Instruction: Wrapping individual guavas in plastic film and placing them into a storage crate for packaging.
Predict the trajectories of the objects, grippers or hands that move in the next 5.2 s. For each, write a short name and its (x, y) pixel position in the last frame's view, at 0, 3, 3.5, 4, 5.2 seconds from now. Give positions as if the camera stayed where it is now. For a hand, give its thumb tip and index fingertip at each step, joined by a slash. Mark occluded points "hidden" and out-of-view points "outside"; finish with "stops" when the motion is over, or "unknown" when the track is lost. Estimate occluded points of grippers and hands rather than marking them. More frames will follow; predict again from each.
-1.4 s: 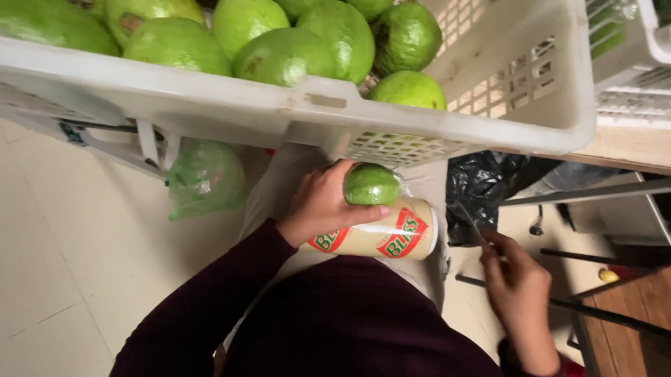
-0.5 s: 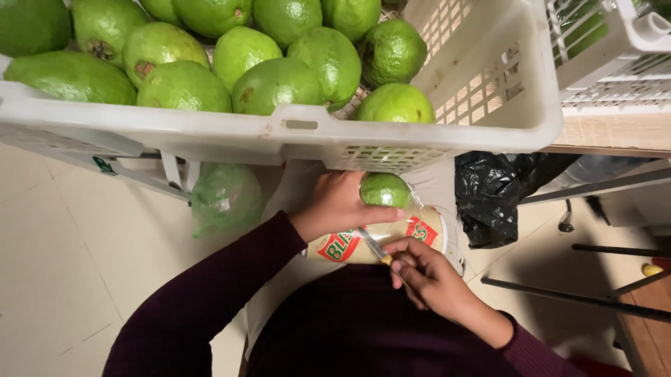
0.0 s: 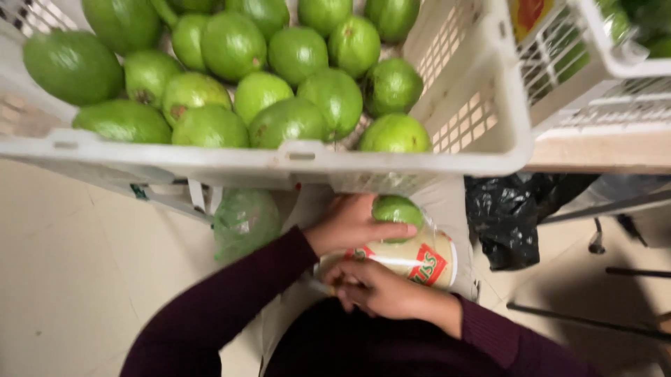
large green guava: hidden outside outside outside (611, 250)
Bliss plastic film roll: (388, 262) hidden hidden (395, 243) (401, 255)
right hand: (346, 288)/(325, 286) outside outside unknown

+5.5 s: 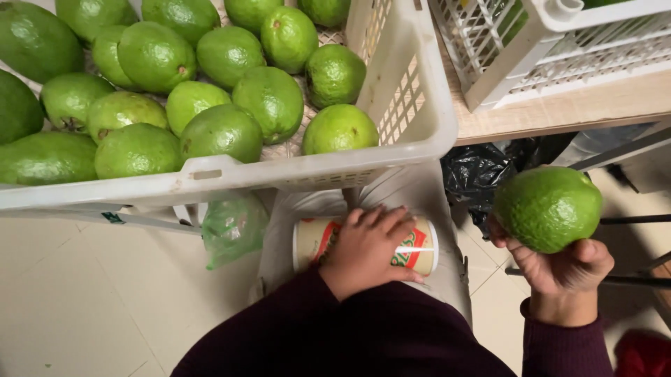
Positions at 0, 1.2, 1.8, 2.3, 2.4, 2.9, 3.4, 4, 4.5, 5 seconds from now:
large green guava: (547, 208) (535, 211) (534, 212) (533, 210) (531, 210) (528, 211) (524, 212) stops
left hand: (414, 279)/(414, 221) (422, 265)/(412, 235) (419, 269)/(419, 234) (416, 266)/(419, 230) (418, 264)/(417, 233) (419, 266)/(425, 231) (421, 266)/(428, 238) (420, 267)/(428, 229) (421, 269)/(424, 231) (421, 270)/(419, 232)
right hand: (578, 248)/(544, 174) (564, 249)/(534, 173) (562, 251)/(533, 175) (559, 249)/(531, 173) (557, 250)/(531, 173) (552, 249)/(528, 174) (549, 250)/(525, 176) stops

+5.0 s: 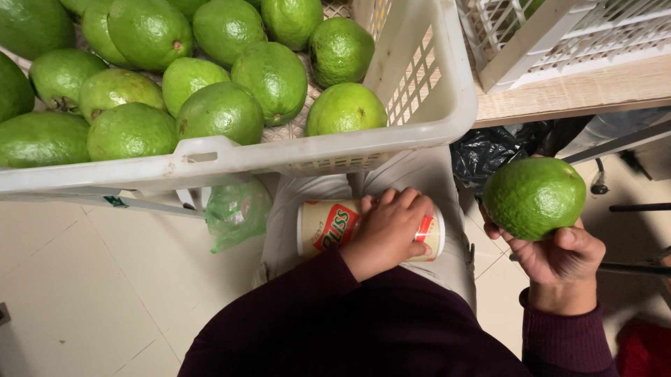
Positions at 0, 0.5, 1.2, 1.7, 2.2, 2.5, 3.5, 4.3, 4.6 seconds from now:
large green guava: (535, 198) (532, 199) (540, 200) (551, 198) (553, 199) (547, 199) (551, 197) (543, 198) (544, 198)
left hand: (427, 257)/(426, 218) (426, 255)/(422, 218) (413, 210)/(416, 212) (415, 210)/(419, 215) (419, 213)/(423, 218) (433, 214)/(432, 211) (416, 204)/(421, 211) (430, 227)/(430, 214) (430, 226)/(427, 219)
right hand: (560, 238)/(537, 162) (558, 238)/(535, 162) (567, 241)/(543, 163) (577, 241)/(552, 161) (575, 241)/(552, 168) (578, 237)/(543, 162) (577, 238)/(550, 165) (569, 238)/(546, 166) (569, 238)/(546, 167)

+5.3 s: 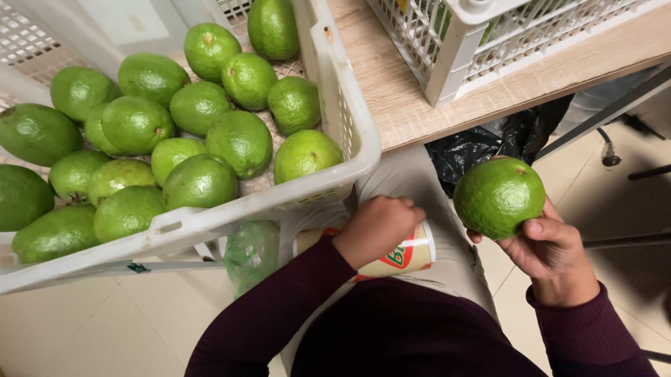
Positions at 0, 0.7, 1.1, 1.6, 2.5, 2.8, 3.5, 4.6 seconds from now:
large green guava: (499, 197) (506, 197) (486, 197) (394, 223) (399, 229) (398, 228) (369, 232) (375, 282)
Bliss plastic film roll: (364, 251) (364, 252) (365, 255) (367, 263) (371, 261) (374, 262) (368, 270) (377, 266)
left hand: (400, 225)/(404, 230) (405, 231)/(409, 227) (416, 234)/(415, 232) (427, 269)/(421, 272) (400, 278)/(388, 276) (375, 272)/(371, 271) (393, 301)/(394, 301) (388, 246)/(390, 244)
right hand: (526, 231)/(496, 164) (532, 230)/(501, 165) (520, 219)/(482, 173) (434, 225)/(373, 197) (433, 233)/(378, 201) (431, 233)/(378, 199) (394, 255)/(344, 210) (364, 241)/(366, 258)

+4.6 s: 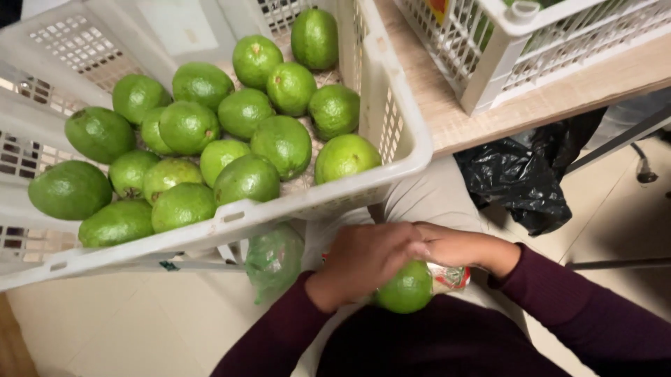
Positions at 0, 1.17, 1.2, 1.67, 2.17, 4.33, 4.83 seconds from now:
large green guava: (404, 287) (402, 282) (403, 284) (391, 279) (389, 271) (393, 253) (396, 245)
left hand: (419, 251)/(420, 250) (413, 239)/(411, 246) (413, 240)/(410, 247) (406, 235)/(401, 245) (402, 236)/(406, 226) (374, 239)/(386, 234) (383, 252)/(390, 215)
right hand: (393, 247)/(394, 264) (434, 206)/(432, 209) (432, 208)/(429, 210) (409, 307)/(387, 276) (395, 311)/(367, 296) (386, 274)/(368, 243) (396, 261)/(375, 224)

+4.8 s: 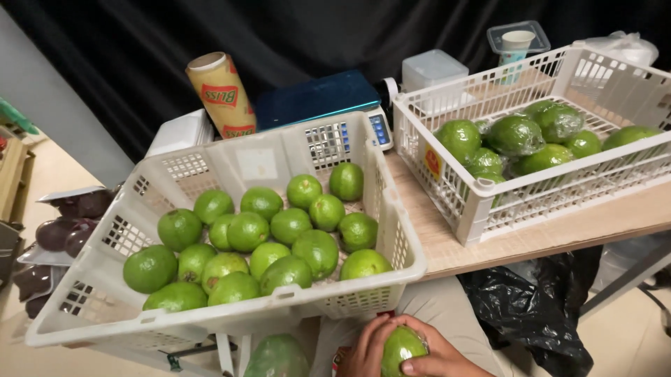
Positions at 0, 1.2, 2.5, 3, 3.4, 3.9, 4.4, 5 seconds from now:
large green guava: (404, 351) (398, 351) (390, 347) (396, 358) (396, 367) (395, 364) (393, 362) (379, 334)
small knife with yellow handle: hidden hidden hidden hidden hidden (381, 175) (440, 241) outside
left hand: (392, 358)/(399, 321) (402, 355)/(391, 333) (400, 374)/(395, 321) outside/(399, 330) outside/(401, 338) outside/(397, 332) outside/(395, 331) (391, 363)/(379, 311)
right hand: (404, 364)/(385, 327) (398, 376)/(391, 321) (459, 278)/(456, 289) outside/(446, 356) (484, 339)/(469, 354) (376, 191)/(385, 182) (452, 266)/(438, 236) outside

